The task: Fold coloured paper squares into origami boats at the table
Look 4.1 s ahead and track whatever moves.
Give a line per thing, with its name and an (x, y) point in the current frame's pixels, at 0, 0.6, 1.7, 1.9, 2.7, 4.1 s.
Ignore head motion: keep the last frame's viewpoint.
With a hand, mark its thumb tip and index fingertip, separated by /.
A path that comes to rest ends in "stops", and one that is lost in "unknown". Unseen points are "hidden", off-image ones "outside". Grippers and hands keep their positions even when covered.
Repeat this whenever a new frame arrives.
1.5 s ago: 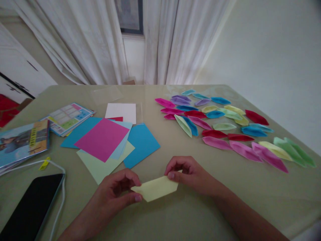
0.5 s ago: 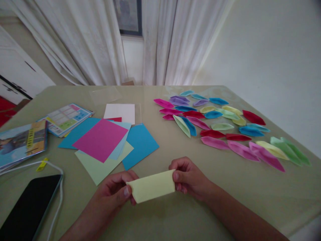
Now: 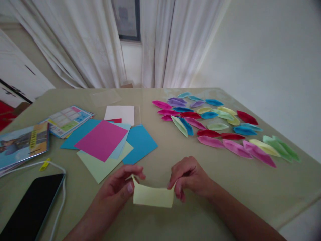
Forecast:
pale yellow origami boat: (153, 195) (215, 106) (213, 103) stops
magenta paper square: (102, 140) (102, 140) (110, 145) (110, 146) (151, 168) (150, 170)
left hand: (133, 178)/(136, 170) (122, 165)/(123, 153) (115, 161)/(118, 156) (115, 159)/(117, 155) (142, 184)/(145, 181) (146, 187)/(146, 180)
right hand: (171, 191)/(168, 189) (227, 114)/(221, 114) (148, 164)/(145, 156) (159, 174)/(153, 166) (168, 182)/(166, 162) (216, 105)/(215, 103)

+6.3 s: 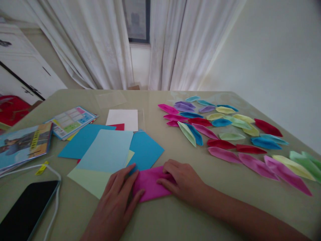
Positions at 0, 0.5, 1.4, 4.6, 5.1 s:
magenta paper square: (152, 183) (152, 185) (155, 204) (155, 195) (155, 194)
left hand: (140, 189)/(140, 172) (139, 186)/(141, 170) (140, 193)/(143, 196) unknown
right hand: (158, 181)/(164, 177) (157, 181)/(159, 171) (163, 190)/(168, 192) (165, 184)/(167, 187) (165, 183)/(167, 186)

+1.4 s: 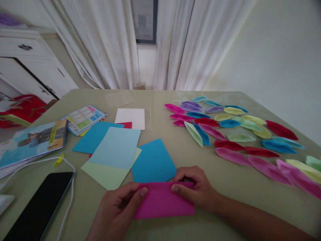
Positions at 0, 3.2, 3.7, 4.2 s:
magenta paper square: (163, 200) (162, 191) (162, 190) (161, 196)
right hand: (171, 188)/(175, 190) (172, 181)/(174, 185) (172, 180)/(174, 184) (170, 189)/(171, 191)

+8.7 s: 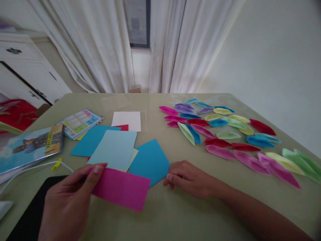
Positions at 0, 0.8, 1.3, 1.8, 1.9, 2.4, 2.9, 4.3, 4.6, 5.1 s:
magenta paper square: (120, 188) (163, 169) (152, 183) (154, 166) (159, 159) (153, 168) (150, 180) (155, 181) stops
left hand: (109, 169)/(108, 167) (141, 183)/(147, 169) (143, 183)/(144, 187) (136, 177)/(135, 174) (131, 172)/(131, 168) (138, 175)/(133, 168) (132, 183)/(141, 167) (147, 197)/(151, 198) (140, 209)/(154, 198) (152, 225)/(161, 205)
right hand: (165, 175)/(163, 187) (163, 172)/(159, 176) (167, 165)/(166, 186) (172, 162)/(170, 182) (175, 158)/(172, 177) (168, 166)/(168, 151) (166, 179)/(165, 179) (170, 187)/(173, 189) (167, 183)/(174, 185) (167, 183)/(173, 184)

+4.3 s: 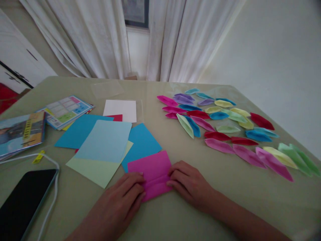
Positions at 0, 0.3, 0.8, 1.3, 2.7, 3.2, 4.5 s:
left hand: (142, 192)/(146, 193) (134, 205)/(149, 193) (147, 218)/(157, 198) (144, 218)/(156, 197) (151, 218)/(157, 197) (150, 219)/(156, 197) (138, 199)/(140, 199)
right hand: (167, 182)/(170, 183) (163, 177)/(171, 178) (164, 177)/(170, 178) (169, 175)/(170, 177) (173, 170)/(174, 172) (167, 208)/(163, 207) (171, 198)/(175, 197)

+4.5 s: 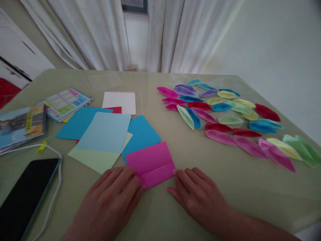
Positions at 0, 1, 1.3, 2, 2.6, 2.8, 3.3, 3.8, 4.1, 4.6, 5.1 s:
magenta paper square: (151, 165) (159, 176) (159, 175) (158, 172) (158, 173) (159, 173) (159, 172) (159, 173) (159, 172) stops
left hand: (137, 186)/(140, 186) (140, 186)/(156, 183) (149, 192)/(154, 178) (144, 184)/(154, 175) (152, 206)/(158, 189) (152, 208)/(158, 189) (152, 210)/(157, 186) (152, 211)/(157, 186) (152, 211)/(157, 186) (150, 207)/(156, 188) (149, 209)/(157, 185)
right hand: (171, 186)/(174, 185) (165, 204)/(160, 174) (167, 187)/(164, 180) (167, 172)/(168, 171) (165, 172)/(169, 172) (165, 171)/(167, 170) (167, 174)/(164, 173) (168, 174)/(164, 172) (167, 173)/(166, 173) (163, 206)/(156, 188) (174, 204)/(177, 182)

